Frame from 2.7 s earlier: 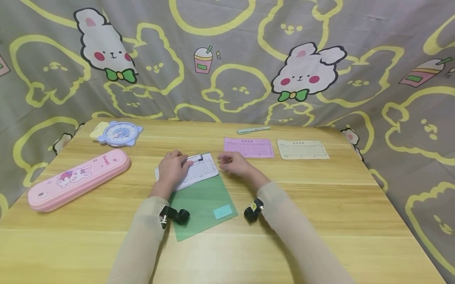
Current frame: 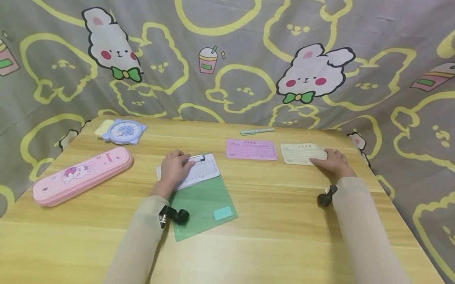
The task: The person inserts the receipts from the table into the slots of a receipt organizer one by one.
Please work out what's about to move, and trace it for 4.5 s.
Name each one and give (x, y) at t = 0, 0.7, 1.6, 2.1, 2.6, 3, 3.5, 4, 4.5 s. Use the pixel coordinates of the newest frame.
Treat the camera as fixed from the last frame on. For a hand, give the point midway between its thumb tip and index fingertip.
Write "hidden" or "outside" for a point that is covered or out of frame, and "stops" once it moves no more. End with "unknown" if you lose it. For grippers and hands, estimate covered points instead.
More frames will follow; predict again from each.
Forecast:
pale yellow receipt: (306, 154) (309, 155) (306, 157) (307, 159) (308, 150) (282, 150) (245, 163) (220, 178) (203, 182)
right hand: (321, 154) (326, 155) (328, 158) (333, 164) (333, 155) (309, 154) (273, 160) (244, 170) (227, 174)

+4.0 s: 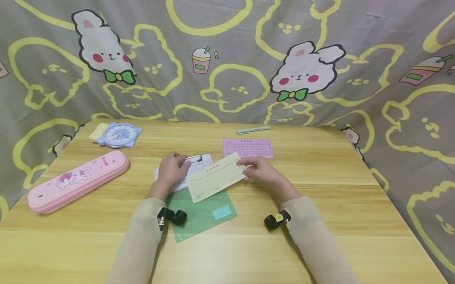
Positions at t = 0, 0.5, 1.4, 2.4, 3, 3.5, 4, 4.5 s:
pale yellow receipt: (217, 177) (201, 182) (193, 178) (191, 173) stops
right hand: (241, 169) (224, 173) (212, 172) (209, 168) (209, 167) (225, 162) (258, 143) (267, 142)

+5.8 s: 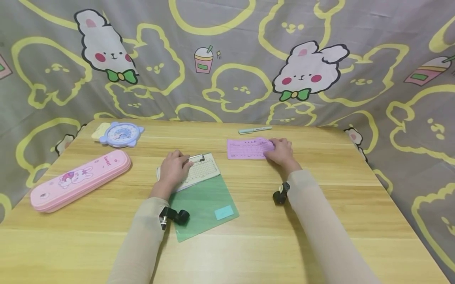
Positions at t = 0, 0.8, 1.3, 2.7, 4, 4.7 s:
purple receipt: (250, 149) (244, 158) (246, 153) (201, 179) (194, 176) (192, 174)
right hand: (269, 146) (267, 154) (269, 151) (220, 168) (213, 165) (211, 163)

